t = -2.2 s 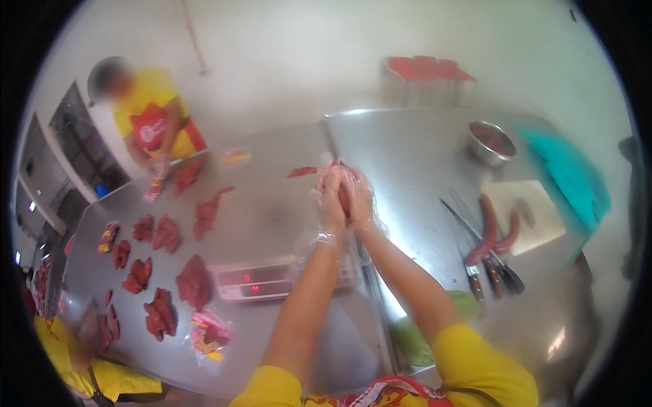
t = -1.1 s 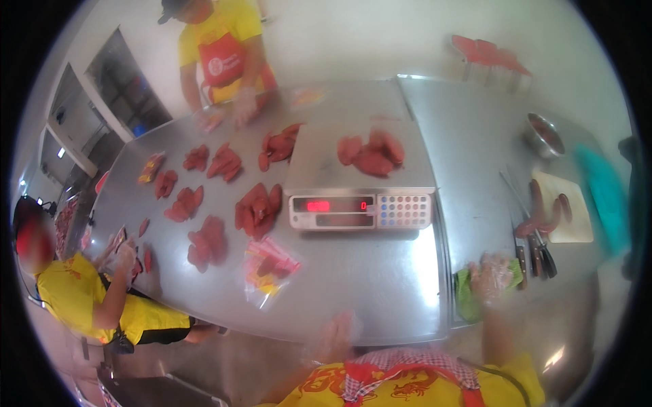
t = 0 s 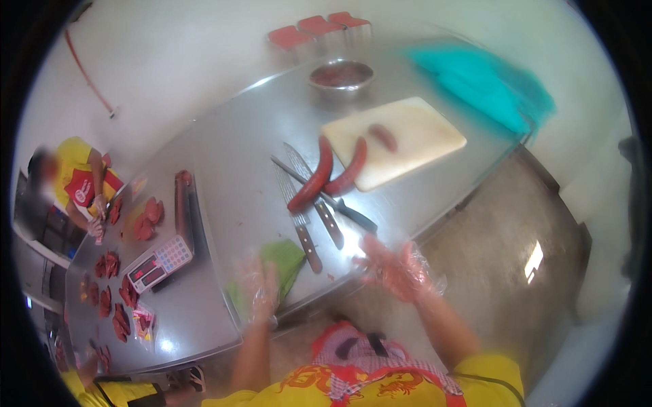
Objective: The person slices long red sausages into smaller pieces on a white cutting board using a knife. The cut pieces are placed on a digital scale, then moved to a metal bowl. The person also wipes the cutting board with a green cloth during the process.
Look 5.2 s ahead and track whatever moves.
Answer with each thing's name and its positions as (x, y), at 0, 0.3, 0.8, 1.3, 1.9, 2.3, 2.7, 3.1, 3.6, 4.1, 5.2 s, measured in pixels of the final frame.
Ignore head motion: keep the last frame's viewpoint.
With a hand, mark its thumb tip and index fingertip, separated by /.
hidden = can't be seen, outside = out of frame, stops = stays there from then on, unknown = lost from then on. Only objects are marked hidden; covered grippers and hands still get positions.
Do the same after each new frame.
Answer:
left hand: (274, 266)/(255, 254) (287, 247)/(302, 244) (239, 249)/(247, 240) (238, 247)/(242, 233) (212, 308)/(217, 266) (228, 300)/(239, 268) (304, 329)/(281, 318) (255, 307)/(230, 289) (241, 298)/(251, 287) (226, 332)/(227, 321) (280, 358)/(277, 353)
right hand: (404, 243)/(363, 239) (330, 239)/(306, 246) (322, 268)/(312, 225) (314, 246)/(305, 202) (255, 228)/(248, 224) (237, 259)/(240, 265) (215, 215)/(216, 217) (190, 239)/(195, 243) (194, 277)/(185, 270) (211, 282)/(206, 314) (379, 291)/(380, 283)

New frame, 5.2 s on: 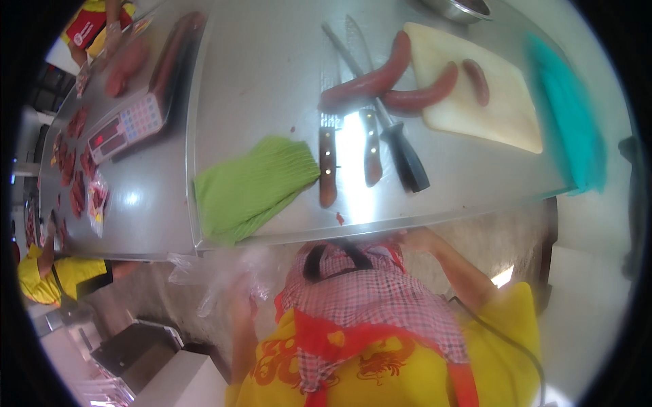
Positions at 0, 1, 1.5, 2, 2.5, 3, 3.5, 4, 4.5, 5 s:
long wooden-handled knife: (328, 122) (328, 122) (328, 122) (328, 122) (328, 122) (332, 111) (474, 33) (545, 123) (522, 118) (508, 43)
short red sausage: (477, 81) (477, 81) (477, 81) (477, 81) (477, 81) (477, 81) (477, 81) (466, 73) (487, 102) outside
left hand: (246, 279)/(243, 270) (380, 254)/(385, 244) (383, 239)/(394, 214) (276, 180)/(268, 161) (229, 207)/(223, 199) (233, 201)/(226, 191) (240, 138)/(239, 131) (472, 86)/(457, 62) (487, 93)/(474, 90) (452, 9)/outside
right hand: (388, 245)/(390, 234) (367, 262)/(372, 246) (388, 258)/(391, 244) (363, 172)/(369, 161) (362, 163)/(371, 144) (323, 178)/(343, 128) (468, 147)/(453, 134) (539, 180)/(534, 188) (543, 170)/(533, 178) (538, 89)/(535, 99)

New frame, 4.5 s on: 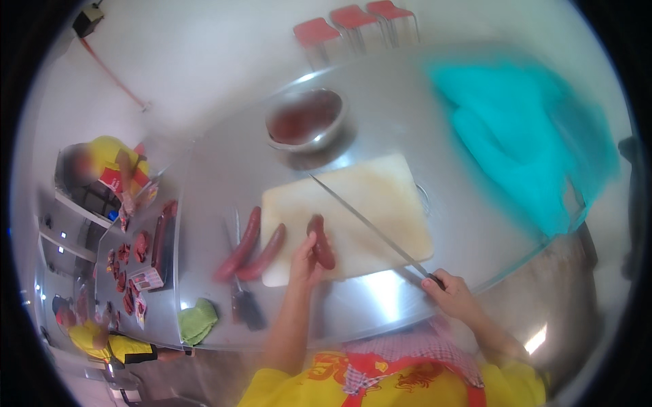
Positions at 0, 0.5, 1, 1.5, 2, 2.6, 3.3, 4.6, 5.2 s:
long wooden-handled knife: (379, 232) (333, 156) (322, 150) (315, 124) (318, 147) (312, 132) (312, 140) (299, 149) (315, 131)
short red sausage: (320, 242) (277, 140) (276, 144) (280, 139) (273, 147) (282, 137) (281, 145) (265, 152) (270, 140)
left hand: (315, 235)/(322, 228) (288, 151)/(281, 142) (288, 149)/(287, 139) (286, 144)/(284, 136) (277, 140)/(278, 135) (282, 148)/(283, 136) (290, 151)/(282, 137) (258, 151)/(266, 147) (261, 144)/(272, 138)
right hand: (425, 281)/(431, 287) (377, 189)/(398, 194) (353, 171)/(377, 173) (340, 143)/(361, 156) (345, 166)/(367, 172) (325, 141)/(339, 161) (332, 158)/(354, 164) (318, 167)/(338, 180) (326, 143)/(340, 165)

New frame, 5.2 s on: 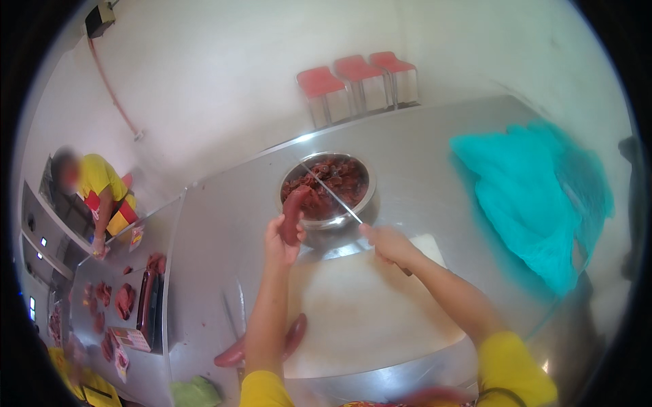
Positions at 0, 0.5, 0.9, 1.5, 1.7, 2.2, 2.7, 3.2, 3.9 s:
long wooden-handled knife: (346, 209) (352, 225) (340, 240) (354, 223) (369, 211) (411, 328) (441, 358) (392, 349) (439, 372)
short red sausage: (291, 214) (288, 219) (286, 236) (254, 200) (280, 241) (378, 349) (379, 352) (378, 352) (373, 361)
left hand: (280, 217)/(292, 210) (281, 219)/(289, 214) (277, 235)/(285, 233) (245, 205)/(253, 194) (272, 254)/(274, 235) (373, 357)/(370, 345) (374, 362)/(372, 357) (374, 363)/(370, 359) (371, 369)/(367, 365)
right hand: (362, 226)/(373, 249) (376, 236)/(378, 269) (360, 252)/(366, 280) (367, 230)/(376, 255) (390, 229)/(397, 255) (461, 349)/(467, 344) (496, 361)/(509, 356) (446, 354)/(458, 351) (494, 380)/(507, 376)

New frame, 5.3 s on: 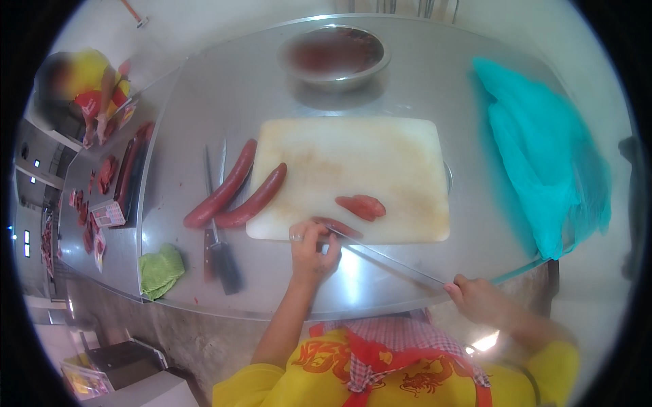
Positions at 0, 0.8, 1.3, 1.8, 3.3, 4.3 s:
long wooden-handled knife: (392, 259) (380, 230) (473, 191) (421, 201) (188, 203) (159, 211)
short red sausage: (330, 227) (324, 203) hidden hidden hidden hidden
handful of sausage slices: (361, 207) (361, 207) (379, 190) (340, 192) (83, 178) (90, 184)
left hand: (330, 236)/(325, 230) (326, 215)/(323, 210) (361, 201)/(359, 175) (341, 192)/(339, 178) (103, 149)/(108, 146) (110, 165)/(110, 163)
right hand: (447, 287)/(460, 289) (417, 243)/(430, 264) (489, 240)/(490, 258) (453, 242)/(458, 233) (280, 221)/(301, 207) (255, 235)/(275, 219)

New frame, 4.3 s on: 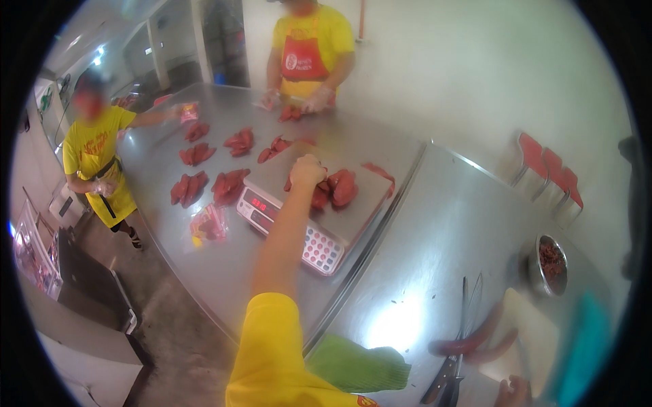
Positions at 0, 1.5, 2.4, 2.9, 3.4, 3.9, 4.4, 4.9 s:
handful of sausage slices: (304, 175) (403, 271) (296, 161) (286, 181) (394, 243) (412, 289) (407, 273) (434, 289)
oval sausage slice: hidden (394, 281) (409, 298) stops
left hand: (322, 173)/(317, 168) (417, 276)/(411, 269) (314, 153)/(301, 149) (292, 179)/(284, 177) (388, 251)/(382, 244) (412, 293)/(400, 296) (406, 280)/(401, 270) (388, 313)/(391, 302)
right hand: (503, 382)/(514, 374) (500, 384)/(510, 377) (499, 380)/(508, 374) (497, 376)/(506, 370) (497, 373)/(506, 366) (498, 377)/(505, 370) (495, 394)/(501, 389) outside/(496, 405)

